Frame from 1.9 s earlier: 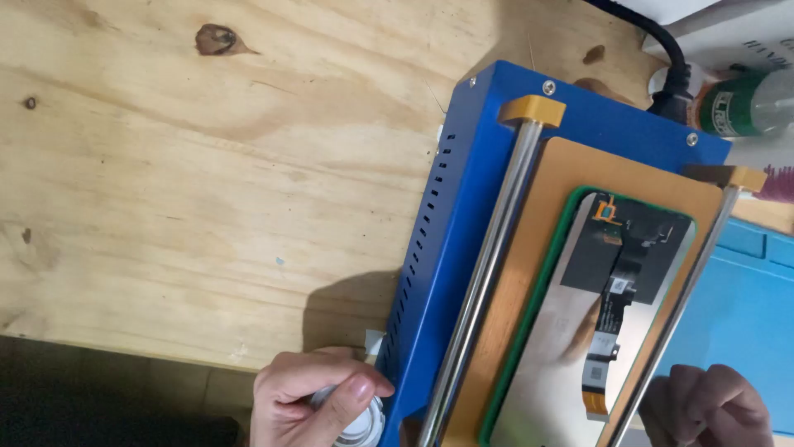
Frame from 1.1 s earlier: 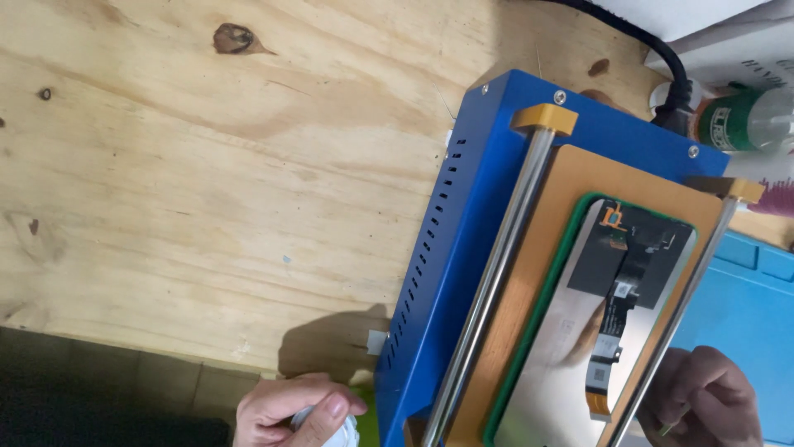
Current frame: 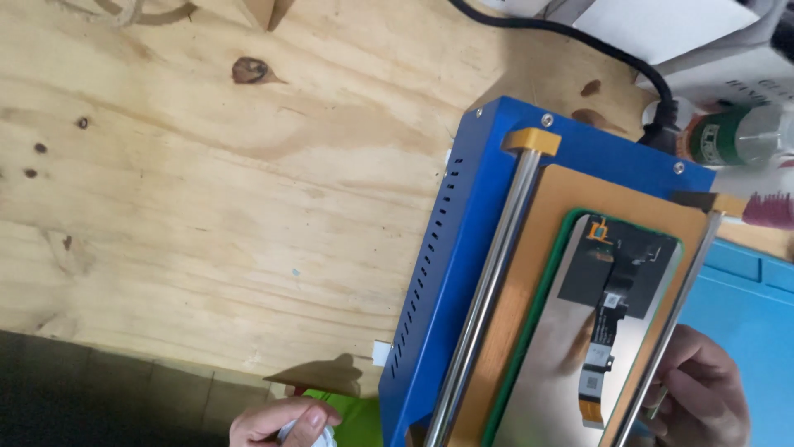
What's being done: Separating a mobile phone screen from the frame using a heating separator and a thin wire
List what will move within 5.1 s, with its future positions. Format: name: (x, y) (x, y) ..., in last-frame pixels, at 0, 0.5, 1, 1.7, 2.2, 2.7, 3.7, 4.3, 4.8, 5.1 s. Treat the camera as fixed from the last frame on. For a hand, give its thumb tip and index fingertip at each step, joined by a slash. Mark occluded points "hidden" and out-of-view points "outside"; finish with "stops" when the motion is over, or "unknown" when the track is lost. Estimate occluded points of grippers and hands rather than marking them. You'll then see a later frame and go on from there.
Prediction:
small round spool of thin cutting wire: (310, 437) (298, 428) (286, 424) (232, 415) (269, 399) (276, 393) (295, 346) (349, 362) (356, 368) (365, 369)
small pale green stick (wire handle): (656, 404) (653, 400) (646, 398) (633, 434) outside hidden hidden hidden hidden hidden
left hand: (324, 408)/(341, 417) (309, 403)/(323, 415) (291, 406)/(310, 417) (219, 408)/(229, 404) (256, 383)/(263, 364) (265, 363)/(280, 369) (285, 332)/(258, 329) (341, 340)/(346, 331) (348, 348)/(361, 338) (373, 359)/(368, 342)
right hand: (667, 369)/(661, 379) (664, 367)/(655, 378) (651, 363)/(642, 373) (627, 400)/(620, 401) (633, 421)/(628, 427) (618, 438)/(615, 440) outside outside outside outside

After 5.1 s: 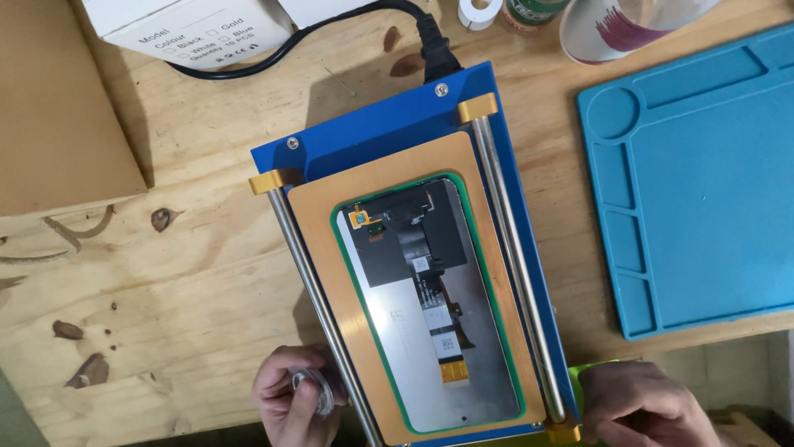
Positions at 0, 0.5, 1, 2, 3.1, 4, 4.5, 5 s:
small round spool of thin cutting wire: (314, 391) (310, 385) (313, 388) (321, 412) outside outside outside (318, 446)
small pale green stick (wire handle): hidden hidden hidden hidden (701, 340) (657, 336) (628, 337) (589, 350)
left hand: (307, 384)/(320, 365) (306, 377)/(317, 370) (300, 368)/(320, 369) (314, 387)/(346, 381) (327, 423)/(359, 419) (343, 432)/(367, 434) (340, 435)/(363, 437) unknown
right hand: (595, 421)/(594, 434) (629, 444)/outside outside outside (693, 295)/(694, 317) (657, 293)/(652, 302) (631, 299)/(627, 305) (571, 320)/(576, 327)

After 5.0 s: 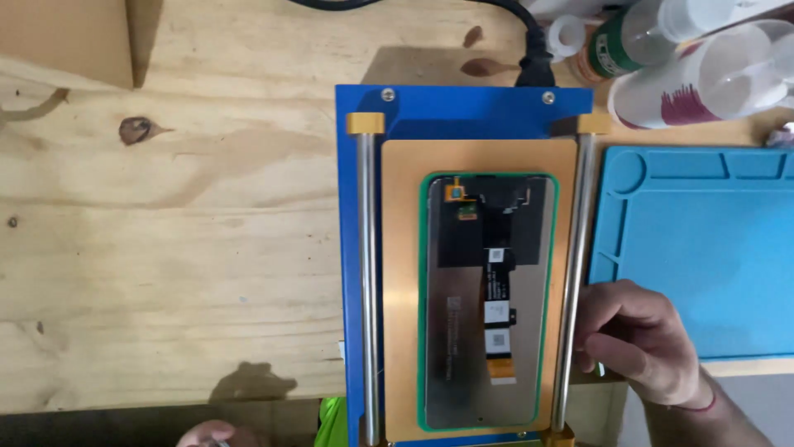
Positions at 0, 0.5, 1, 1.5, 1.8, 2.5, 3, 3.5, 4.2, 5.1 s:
small round spool of thin cutting wire: (256, 440) (231, 414) (264, 392) (266, 388) (265, 376) (295, 374) (314, 380) (333, 377) (321, 384) (309, 430)
small pale green stick (wire handle): (600, 368) (599, 393) (615, 417) (616, 438) outside outside outside outside hidden (675, 422)
right hand: (590, 337)/(588, 345) (584, 362)/(585, 372) (595, 385)/(592, 396) (593, 401)/(594, 416) (595, 413)/(595, 425) (593, 428)/(595, 443) (591, 437)/outside (589, 444)/outside outside (671, 372)/(673, 396)

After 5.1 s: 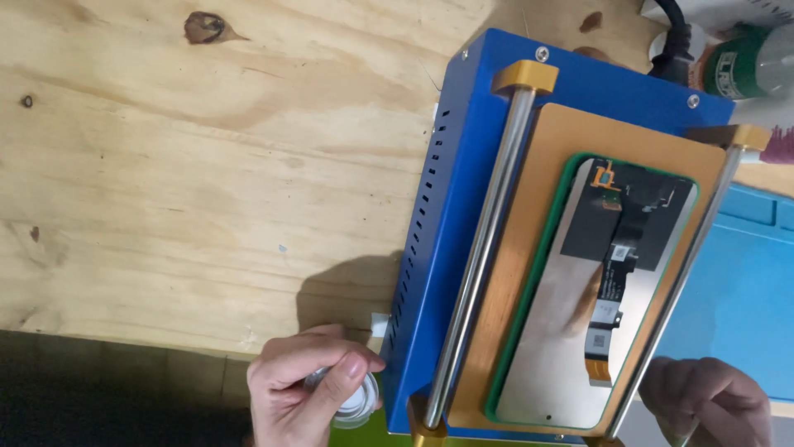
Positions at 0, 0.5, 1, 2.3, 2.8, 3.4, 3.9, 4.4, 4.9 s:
small round spool of thin cutting wire: (347, 396) (322, 415) (301, 427) (268, 431) (213, 405) (265, 361) (261, 353) (256, 355) (302, 343)
small pale green stick (wire handle): (684, 440) (679, 417) (673, 405) (654, 391) (654, 408) (640, 436) outside outside outside
left hand: (364, 361)/(383, 364) (335, 380)/(356, 384) (308, 392)/(329, 402) (273, 400)/(290, 409) (183, 406)/(192, 392) (236, 345)/(241, 333) (237, 339)/(244, 326) (232, 343)/(222, 327) (283, 325)/(278, 309)
right hand: (687, 392)/(686, 414) (672, 381)/(679, 393) (672, 367)/(669, 380) (645, 359)/(641, 363) (633, 371)/(633, 383) (624, 399)/(621, 411) (607, 417)/(609, 430) (602, 429)/(598, 442) outside

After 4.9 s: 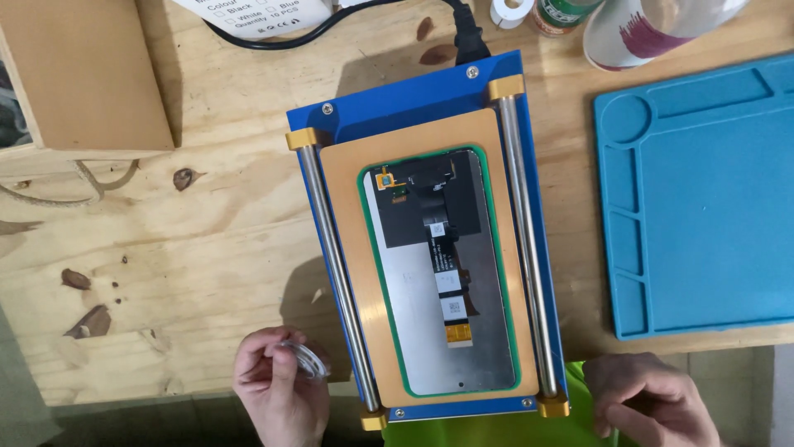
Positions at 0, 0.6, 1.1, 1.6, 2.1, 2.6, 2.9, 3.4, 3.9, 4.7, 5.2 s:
small round spool of thin cutting wire: (305, 360) (309, 353) (322, 367) (326, 395) (333, 413) (338, 427) (343, 432) (351, 434) (351, 435) (264, 397) (266, 380)
small pale green stick (wire handle): (615, 437) (625, 441) (632, 444) (717, 410) (697, 377) (672, 359) (664, 349) (647, 338) (613, 340) (576, 372) (588, 396)
left hand: (282, 349)/(283, 339) (303, 355)/(307, 323) (311, 342)/(332, 342) (324, 365)/(340, 360) (330, 381)/(348, 375) (335, 396)/(349, 390) (338, 403)/(356, 396) (345, 405)/(355, 398) (346, 412)/(360, 405) (237, 395)/(250, 379) (240, 370)/(247, 370)
right hand: (603, 402)/(598, 421) (611, 420)/(604, 435) (624, 415)/(622, 435) (713, 362)/(699, 385) (700, 324)/(687, 346) (670, 308)/(661, 323) (662, 301)/(658, 315) (645, 294)/(637, 301) (603, 301)/(601, 314) (558, 339)/(562, 346) (573, 361)/(572, 375)

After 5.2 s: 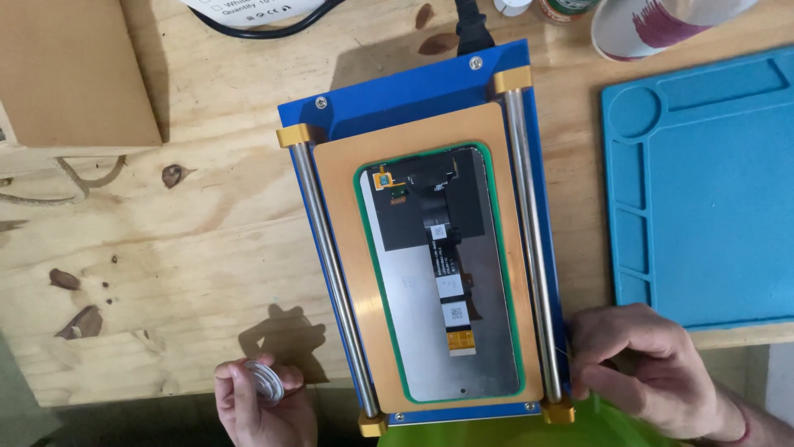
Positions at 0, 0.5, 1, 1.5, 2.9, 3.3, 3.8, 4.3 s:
small round spool of thin cutting wire: (263, 381) (275, 390) (306, 370) (298, 379) (316, 376) (325, 391) (333, 419) (341, 430)
small pale green stick (wire handle): (595, 404) (597, 412) (627, 439) hidden hidden (672, 424) (694, 392) (665, 370)
left hand: (236, 372)/(243, 372) (256, 389)/(257, 376) (281, 359)/(298, 355) (277, 363)/(295, 359) (301, 353)/(324, 352) (316, 367)/(338, 364) (327, 390)/(358, 389) (336, 399)/(365, 402)
right hand: (579, 366)/(579, 380) (583, 376)/(582, 387) (615, 397)/(613, 412) (584, 402)/(579, 412) (608, 426)/(600, 430) (675, 388)/(658, 396) (711, 342)/(691, 354) (674, 324)/(666, 341)

